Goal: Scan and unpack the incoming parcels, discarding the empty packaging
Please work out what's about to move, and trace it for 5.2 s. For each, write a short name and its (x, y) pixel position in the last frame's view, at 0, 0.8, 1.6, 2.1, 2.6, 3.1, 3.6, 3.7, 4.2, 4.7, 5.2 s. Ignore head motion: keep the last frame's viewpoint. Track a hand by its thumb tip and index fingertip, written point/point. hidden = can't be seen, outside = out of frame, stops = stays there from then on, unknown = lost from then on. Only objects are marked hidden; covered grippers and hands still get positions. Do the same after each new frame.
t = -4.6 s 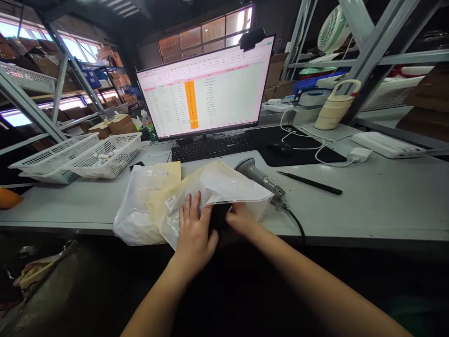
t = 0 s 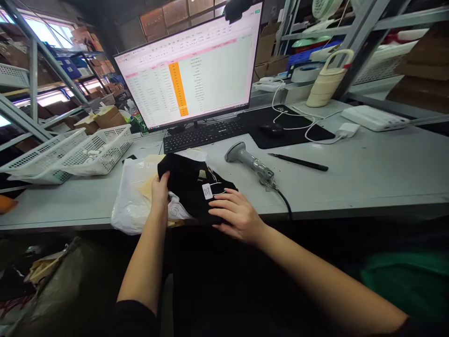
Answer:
black garment with white tag: (193, 185) (203, 193) (204, 193) (202, 196) (203, 194) (205, 192) (207, 193) (207, 193) (233, 200) (228, 205) (230, 208)
left hand: (170, 169)/(170, 171) (171, 174)/(171, 173) (172, 174)/(171, 174) (174, 174)/(170, 177) (174, 174)/(170, 177) (174, 174)/(170, 177) (176, 176)/(172, 178) (175, 177)/(170, 174) (228, 206)/(224, 176) (219, 194)/(221, 176) (221, 198)/(224, 179)
right hand: (216, 225)/(209, 214) (245, 179)/(243, 170) (246, 159)/(246, 160) (252, 204)/(253, 180) (256, 190)/(251, 183) (272, 185)/(261, 188) (268, 179)/(243, 180) (257, 185)/(244, 181) (244, 194)/(251, 199) (253, 189)/(251, 188) (253, 187)/(252, 189)

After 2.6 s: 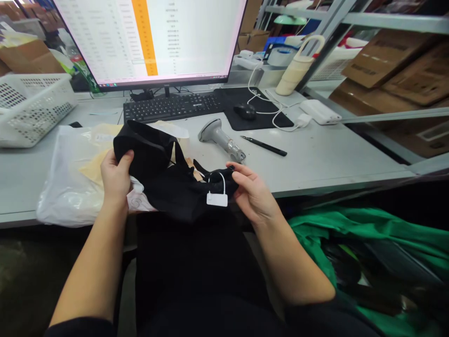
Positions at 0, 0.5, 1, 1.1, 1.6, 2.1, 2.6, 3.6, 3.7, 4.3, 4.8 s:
black garment with white tag: (172, 176) (174, 174) (177, 175) (177, 174) (205, 183) (199, 189) (202, 192) (208, 191) stops
left hand: (134, 150)/(130, 153) (134, 150)/(130, 153) (137, 152)/(132, 155) (137, 154)/(129, 149) (199, 189)/(198, 155) (191, 176)/(194, 155) (193, 181)/(197, 159) (195, 180)/(200, 160) (195, 180)/(200, 161) (195, 180)/(203, 166) (195, 180)/(203, 165)
right hand: (231, 172)/(225, 164) (247, 166)/(235, 170) (243, 160)/(218, 160) (232, 167)/(218, 161) (219, 176)/(225, 182) (229, 171)/(226, 170) (229, 169)/(226, 171) (236, 158)/(231, 152) (236, 157)/(231, 152) (237, 164)/(238, 146) (237, 165)/(238, 145)

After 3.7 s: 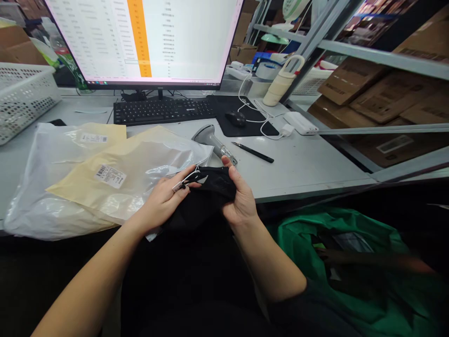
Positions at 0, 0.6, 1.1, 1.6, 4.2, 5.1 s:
yellow and frosted plastic zip bag: (137, 170) (137, 170) (137, 170) (137, 170) (121, 184) (94, 130)
black garment with white tag: (202, 197) (203, 196) (204, 196) (203, 195) hidden (156, 157)
left hand: (189, 185)/(194, 166) (189, 185)/(197, 171) (189, 186)/(197, 171) (189, 186)/(196, 171) (134, 261)/(138, 235) unknown
right hand: (230, 164)/(224, 158) (231, 171)/(231, 153) (231, 172)/(231, 151) (234, 171)/(232, 152) (180, 180)/(169, 173) (165, 175)/(162, 169)

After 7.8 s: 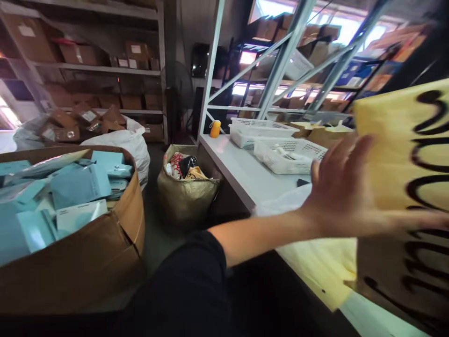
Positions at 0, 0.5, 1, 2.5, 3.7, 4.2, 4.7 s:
yellow and frosted plastic zip bag: (316, 257) (316, 257) (316, 257) outside outside outside outside

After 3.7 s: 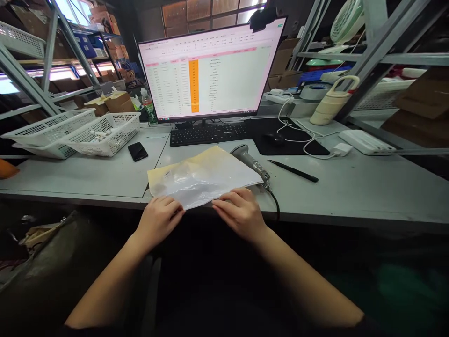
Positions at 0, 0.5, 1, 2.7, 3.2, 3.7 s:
yellow and frosted plastic zip bag: (202, 178) (199, 178) (199, 181) (190, 175) stops
left hand: (182, 209)/(179, 213) (186, 209)/(183, 212) (190, 212)/(185, 215) (179, 220)/(185, 194) (157, 193)/(164, 179) (152, 198)/(165, 178)

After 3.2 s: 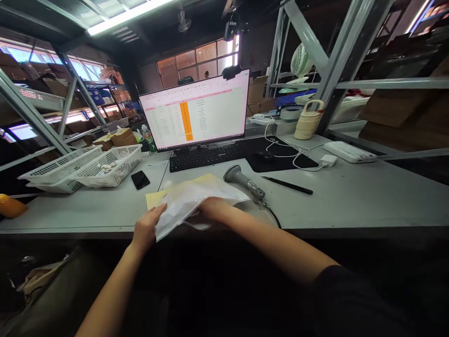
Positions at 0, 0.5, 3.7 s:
yellow and frosted plastic zip bag: (189, 198) (186, 201) (178, 197)
left hand: (159, 219)/(165, 205) (154, 225)/(166, 204) (175, 202)/(175, 201)
right hand: (196, 205)/(185, 201) (216, 212)/(199, 201) unknown

